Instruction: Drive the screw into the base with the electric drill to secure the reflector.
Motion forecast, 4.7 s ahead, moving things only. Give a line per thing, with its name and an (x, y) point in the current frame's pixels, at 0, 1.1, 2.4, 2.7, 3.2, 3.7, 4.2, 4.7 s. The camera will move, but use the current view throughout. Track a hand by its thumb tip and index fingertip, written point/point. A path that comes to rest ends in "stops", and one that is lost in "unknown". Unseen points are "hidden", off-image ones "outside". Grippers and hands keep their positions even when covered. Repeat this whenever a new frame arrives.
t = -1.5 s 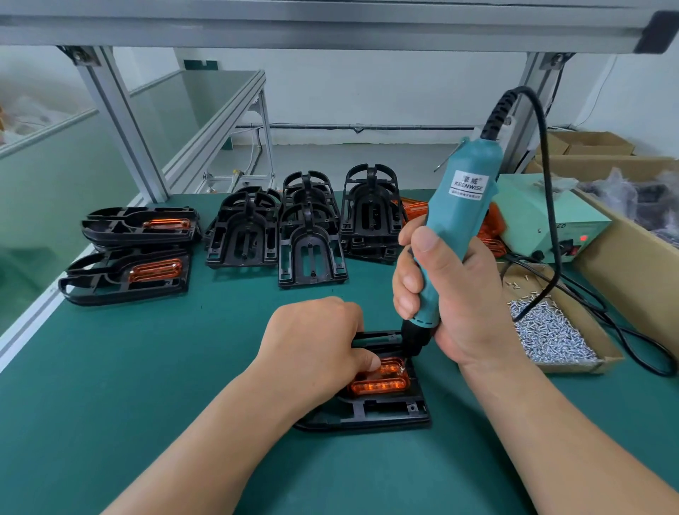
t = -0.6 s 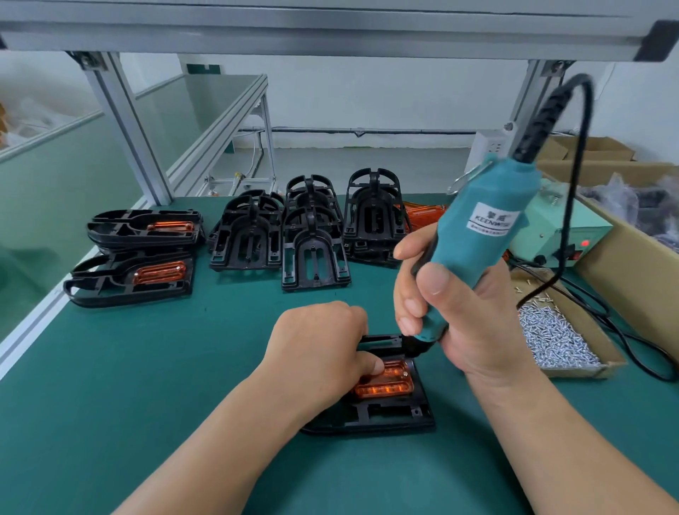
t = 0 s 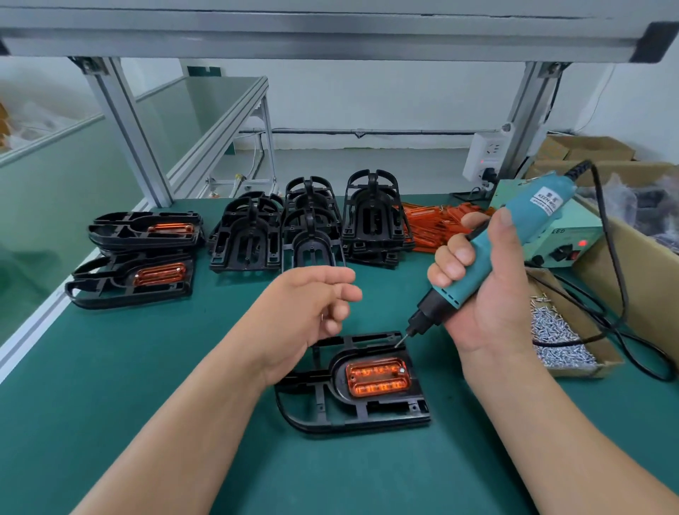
teal electric screwdriver: (496, 250) (503, 251) (506, 250) (502, 250) (488, 252) (460, 257) (435, 254) (381, 254)
black base with orange reflector: (353, 384) (353, 384) (353, 384) (353, 384) (353, 384) (353, 384) (345, 389) (341, 392)
small silver screw: hidden hidden (397, 337) (395, 339) (386, 333) (365, 362) (355, 375) hidden
left hand: (331, 296)/(352, 280) (380, 292)/(377, 322) (385, 344)/(401, 333) (385, 344)/(402, 335) (374, 334)/(395, 325) (342, 337)/(331, 321) (346, 351)/(324, 348) (343, 356)/(318, 349)
right hand: (496, 212)/(463, 227) (504, 213)/(481, 226) (523, 209)/(484, 222) (516, 209)/(477, 223) (503, 214)/(465, 227) (458, 225)/(427, 238) (414, 240)/(390, 248) (341, 271)/(329, 265)

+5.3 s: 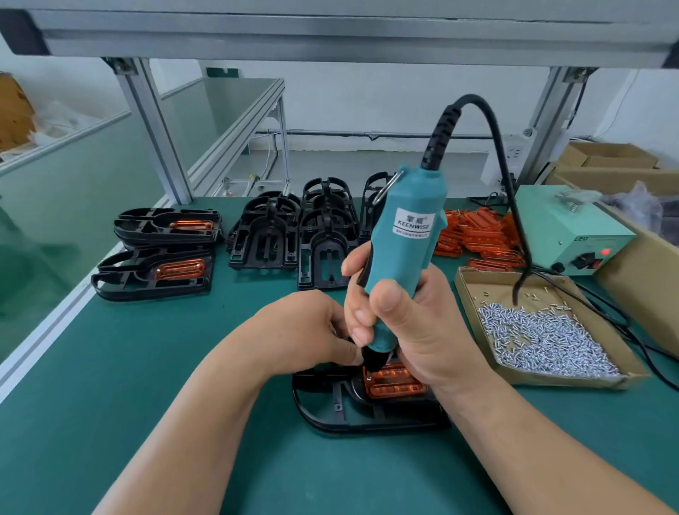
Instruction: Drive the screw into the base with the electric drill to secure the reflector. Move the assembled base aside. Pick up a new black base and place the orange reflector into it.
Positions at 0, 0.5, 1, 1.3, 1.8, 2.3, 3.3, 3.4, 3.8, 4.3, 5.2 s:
teal electric screwdriver: (403, 255) (495, 237) (523, 250) (519, 251) (518, 252) (510, 252) (509, 250) (510, 252) (507, 251) (509, 252) (529, 247)
black base with orange reflector: (369, 390) (370, 386) (376, 390) (369, 380) (296, 320) (157, 270) (143, 271) stops
black plastic base: (326, 255) (326, 255) (326, 255) (326, 255) (326, 255) (326, 255) (326, 255) (326, 255) (330, 255) (336, 287) (368, 334)
left hand: (355, 356)/(343, 349) (367, 350)/(354, 328) (392, 360)/(373, 336) (374, 341)/(372, 321) (302, 282)/(309, 271) (159, 237)/(170, 229) (213, 243)/(234, 235) (261, 269)/(283, 254) (303, 264)/(283, 285) (323, 306)/(282, 316) (317, 301)/(304, 300)
right hand: (367, 278)/(342, 269) (512, 218)/(449, 220) (554, 213)/(504, 222) (546, 213)/(499, 226) (545, 213)/(501, 227) (538, 210)/(494, 227) (530, 209)/(490, 223) (531, 210)/(491, 223) (525, 212)/(488, 225) (523, 212)/(489, 225) (549, 207)/(510, 221)

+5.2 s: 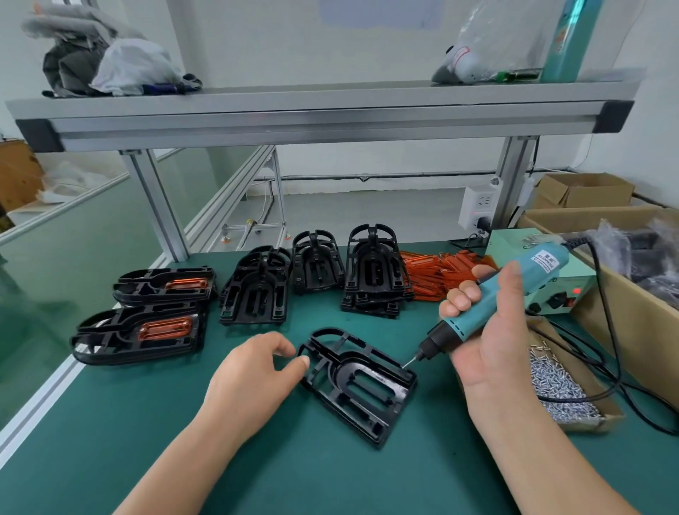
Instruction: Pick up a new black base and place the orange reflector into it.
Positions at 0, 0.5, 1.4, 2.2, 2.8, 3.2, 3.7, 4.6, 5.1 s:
teal electric screwdriver: (495, 297) (547, 297) (556, 301) (560, 302) (533, 295) (495, 299) (490, 304) (499, 305) (498, 304)
black plastic base: (358, 384) (375, 417) (385, 430) stops
orange reflector: hidden hidden hidden (451, 302) (378, 382) (372, 406) (375, 402) (382, 377) (370, 346)
left hand: (304, 356)/(293, 355) (327, 390)/(317, 376) (459, 293)/(444, 298) (438, 290)/(440, 292) (361, 367)/(364, 372) (360, 378)/(357, 391) (361, 376)/(359, 386) (359, 365)/(361, 369) (350, 359)/(363, 334)
right hand: (507, 261)/(476, 274) (576, 262)/(537, 271) (574, 268)/(547, 274) (579, 266)/(553, 273) (542, 261)/(517, 271) (498, 264)/(473, 277) (494, 268)/(468, 279) (506, 267)/(478, 279) (501, 266)/(476, 277)

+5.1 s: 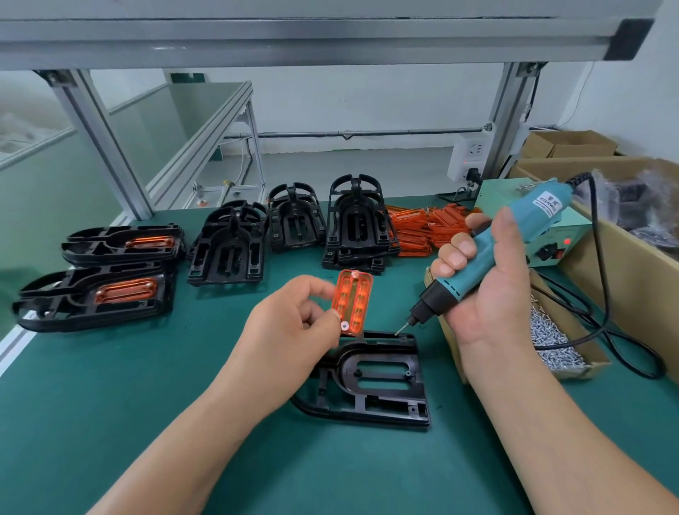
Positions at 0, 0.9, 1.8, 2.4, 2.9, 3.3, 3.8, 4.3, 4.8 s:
black plastic base: (363, 380) (363, 380) (363, 380) (363, 380) (363, 380) (372, 396) (371, 394) (363, 394) (374, 397)
orange reflector: (352, 302) (382, 349) (388, 369) (400, 376) (399, 380) (393, 375) (395, 369) (380, 373) (390, 376)
left hand: (331, 317)/(344, 289) (369, 363)/(379, 363) (362, 347)/(377, 336) (384, 360)/(379, 354) (384, 369)/(370, 366) (374, 374)/(365, 376) (374, 358)/(364, 357) (360, 357)/(346, 359) (385, 372)/(380, 356)
right hand: (497, 211)/(468, 224) (507, 211)/(481, 223) (510, 211)/(485, 223) (510, 210)/(485, 223) (505, 211)/(481, 223) stops

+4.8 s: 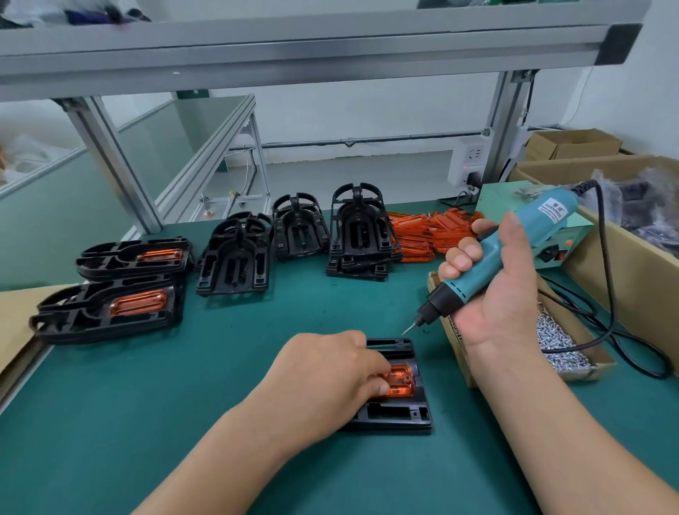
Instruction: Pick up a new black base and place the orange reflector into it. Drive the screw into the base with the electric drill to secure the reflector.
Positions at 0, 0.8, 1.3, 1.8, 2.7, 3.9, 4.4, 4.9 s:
teal electric screwdriver: (499, 253) (494, 254) (490, 254) (488, 255) (490, 254) (490, 250) (480, 255) (482, 256)
black plastic base: (377, 401) (366, 409) (343, 407) stops
orange reflector: (393, 380) (378, 387) (368, 391) stops
small silver screw: hidden hidden hidden (322, 320) hidden (379, 339) (379, 342) (382, 348)
left hand: (388, 376)/(383, 361) (367, 377)/(348, 376) (335, 336)/(350, 296) (323, 305)/(343, 304) (360, 328)/(370, 336) (376, 345)/(376, 335) (373, 344)/(376, 324) (365, 326)/(372, 308)
right hand: (503, 215)/(475, 230) (498, 217)/(472, 231) (495, 218)/(469, 233) (493, 218)/(467, 232) (501, 217)/(470, 229) (516, 214)/(467, 219) (495, 219)/(458, 230) (493, 216)/(461, 232)

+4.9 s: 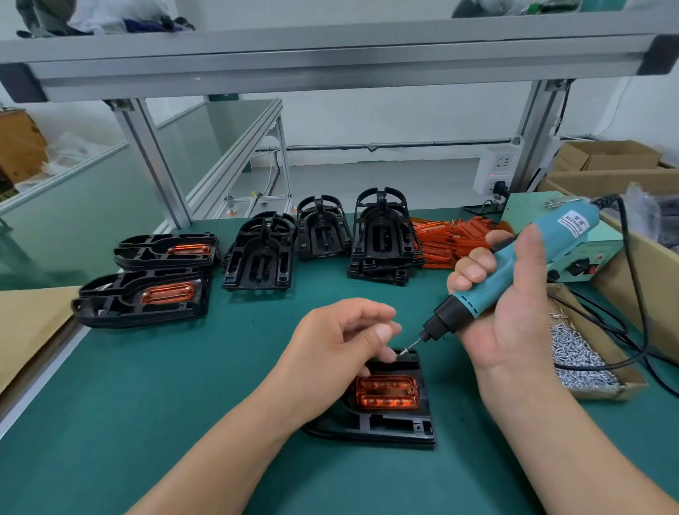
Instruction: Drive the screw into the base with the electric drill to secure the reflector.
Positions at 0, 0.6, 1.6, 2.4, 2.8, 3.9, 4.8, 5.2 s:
teal electric screwdriver: (511, 267) (484, 264) (447, 267) (447, 276) (446, 284) (642, 258) (626, 261) (604, 261)
black plastic base: (368, 404) (369, 406) (371, 406) (371, 407) (369, 408) (344, 384) stops
small silver screw: (403, 353) (415, 384) (412, 390) hidden hidden hidden hidden hidden
left hand: (388, 329)/(396, 311) (392, 372)/(384, 333) (391, 369)/(381, 343) (391, 371)/(381, 345) (387, 375)/(377, 351) (512, 345)/(504, 342) (517, 348)/(518, 353) (439, 299)/(442, 300)
right hand: (524, 226)/(490, 241) (466, 236)/(448, 251) (411, 272)/(397, 274) (408, 281)/(390, 275) (403, 293)/(384, 280) (661, 221)/(619, 230) (652, 223)/(615, 233) (625, 221)/(590, 232)

